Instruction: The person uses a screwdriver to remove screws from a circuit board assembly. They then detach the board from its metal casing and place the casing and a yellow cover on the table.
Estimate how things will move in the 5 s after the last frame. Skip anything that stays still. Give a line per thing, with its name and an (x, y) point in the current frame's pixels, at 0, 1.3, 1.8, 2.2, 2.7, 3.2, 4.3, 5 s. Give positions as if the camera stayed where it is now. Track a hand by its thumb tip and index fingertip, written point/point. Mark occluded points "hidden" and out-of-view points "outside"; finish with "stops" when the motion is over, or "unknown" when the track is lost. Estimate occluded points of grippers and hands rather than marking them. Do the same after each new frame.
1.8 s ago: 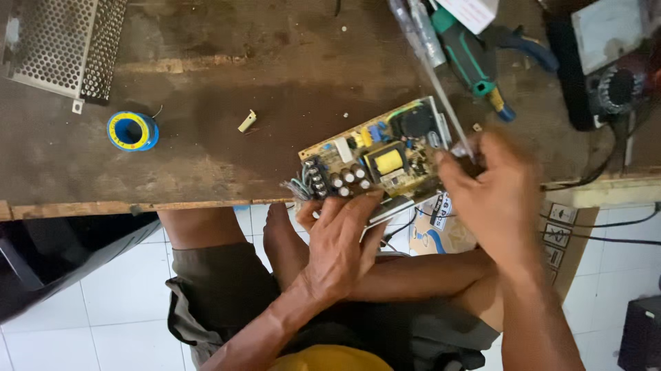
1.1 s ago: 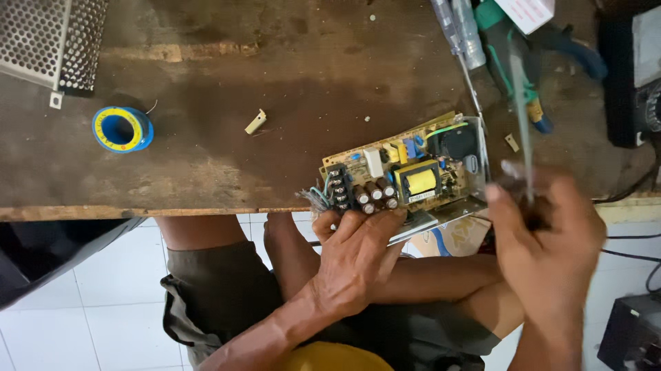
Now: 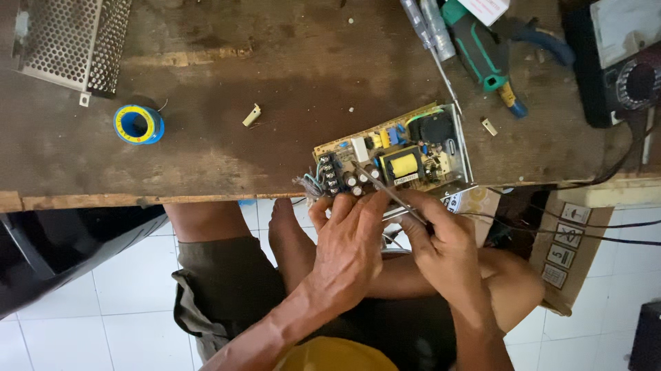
power supply circuit board in metal casing: (393, 163) (400, 167) (406, 162) (409, 160) (406, 160) stops
left hand: (382, 223)/(388, 193) (361, 169)/(361, 135) (376, 170)/(372, 127) (371, 174)/(361, 122) (263, 114)/(240, 117) (292, 152)/(285, 147) (374, 191)/(385, 202) (379, 190)/(392, 184)
right hand: (403, 215)/(399, 192) (398, 218)/(402, 194) (403, 215)/(405, 191) (408, 213)/(407, 191) (405, 212)/(404, 191) (402, 214)/(417, 186) stops

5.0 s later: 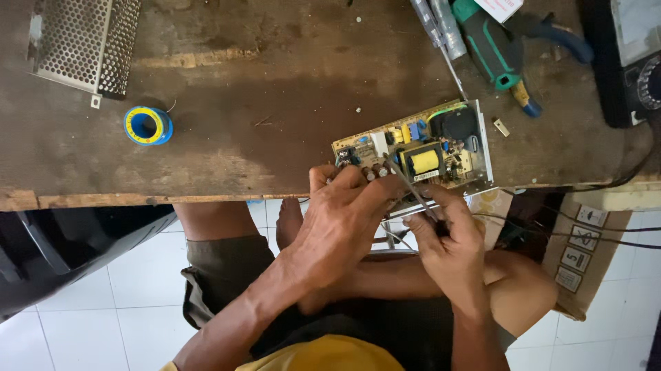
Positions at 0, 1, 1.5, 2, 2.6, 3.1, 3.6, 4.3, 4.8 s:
long screwdriver with dark handle: (432, 215) (432, 216) (434, 217) (434, 218) (434, 225) (422, 234) (425, 220) (426, 226) (429, 236)
left hand: (388, 192)/(401, 186) (390, 198)/(407, 181) (384, 192)/(401, 188) (363, 197)/(394, 189) (394, 199)/(399, 180) (394, 204)/(404, 183) (392, 200)/(401, 185) (398, 199)/(398, 190) (386, 199)/(389, 194)
right hand: (411, 216)/(424, 189) (411, 215)/(422, 188) (411, 215)/(422, 183) (410, 214)/(419, 186) (412, 217)/(423, 218) (401, 217)/(402, 223) (413, 212)/(394, 228) (412, 214)/(403, 224) (411, 220)/(413, 226)

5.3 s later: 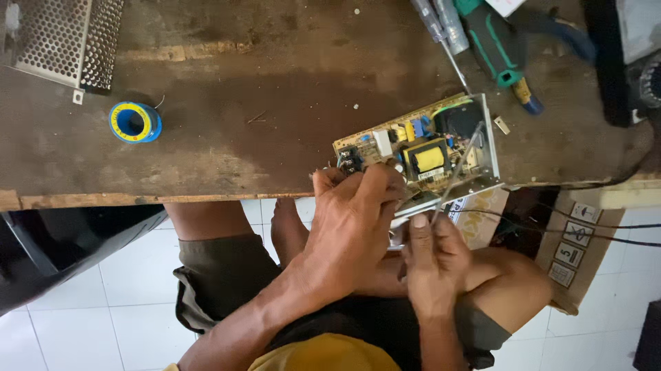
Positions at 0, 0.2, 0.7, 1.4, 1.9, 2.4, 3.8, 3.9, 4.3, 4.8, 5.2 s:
long screwdriver with dark handle: (433, 221) (459, 219) (451, 212) (452, 216) (458, 211) (445, 236) (440, 226) stops
left hand: (380, 202)/(385, 199) (386, 203)/(393, 195) (400, 206)/(399, 190) (391, 213)/(408, 186) (395, 219)/(408, 181) (403, 223)/(417, 188) (414, 223)/(433, 207) (435, 256)/(434, 211) (393, 241)/(427, 211) (434, 274)/(422, 198) (394, 228)/(406, 210)
right hand: (420, 218)/(410, 239) (441, 220)/(456, 194) (427, 215)/(427, 190) (421, 218)/(425, 189) (424, 204)/(429, 189) (420, 215)/(419, 231) (415, 219)/(424, 226) stops

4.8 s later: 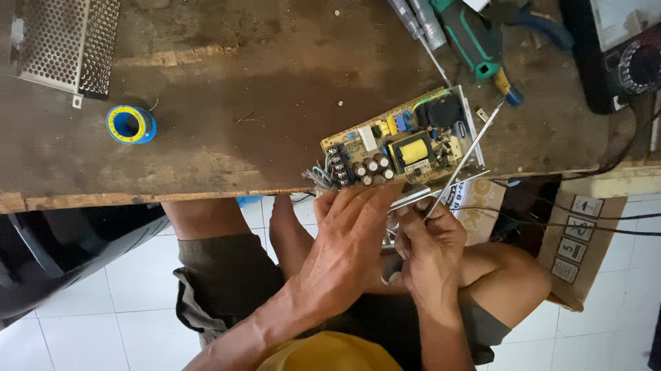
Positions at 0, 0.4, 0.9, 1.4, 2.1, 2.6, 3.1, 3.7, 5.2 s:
left hand: (417, 260)/(402, 187) (376, 217)/(387, 199) (365, 199)/(358, 175) (375, 202)/(380, 176) (379, 202)/(381, 184) (377, 198)/(390, 182) (382, 198)/(394, 189) (401, 218)/(393, 189) (391, 218)/(386, 211)

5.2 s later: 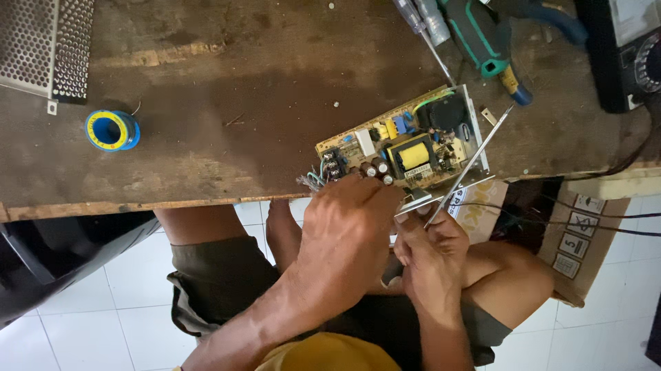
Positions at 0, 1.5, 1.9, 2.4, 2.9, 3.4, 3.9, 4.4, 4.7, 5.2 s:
left hand: (390, 227)/(385, 221) (404, 249)/(393, 205) (396, 247)/(390, 208) (384, 201)/(395, 193) (405, 213)/(436, 194) (420, 254)/(414, 179) (405, 237)/(407, 190) (430, 232)/(413, 192) (407, 235)/(401, 215) (396, 224)/(407, 215)

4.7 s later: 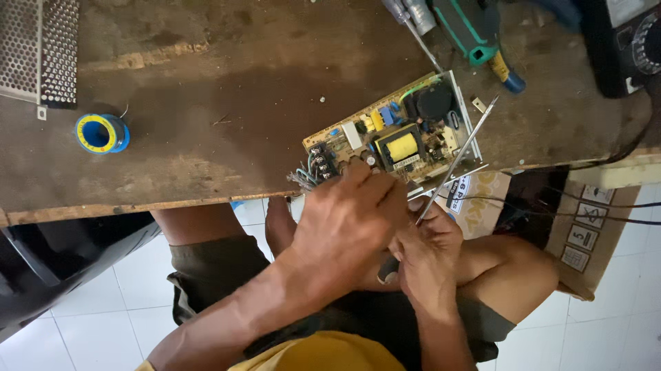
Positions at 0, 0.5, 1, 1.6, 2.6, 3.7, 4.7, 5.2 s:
power supply circuit board in metal casing: (391, 143) (394, 148) (394, 150) (393, 150) (392, 146) (401, 148) (398, 144) (401, 157)
long screwdriver with dark handle: (418, 223) (418, 223) (417, 225) (418, 225) (417, 222) (413, 217) (415, 199) (419, 216)
left hand: (397, 230)/(390, 210) (386, 219)/(397, 210) (394, 216)/(395, 206) (393, 216)/(389, 201) (392, 221)/(397, 196) (391, 214)/(398, 195) (391, 207)/(392, 205) (377, 206)/(392, 175)
right hand: (389, 212)/(403, 225) (391, 215)/(404, 225) (386, 212)/(401, 222) (387, 210)/(404, 233) (390, 206)/(398, 217) (380, 201)/(378, 202) (384, 192)/(385, 200) (386, 201)/(390, 210)

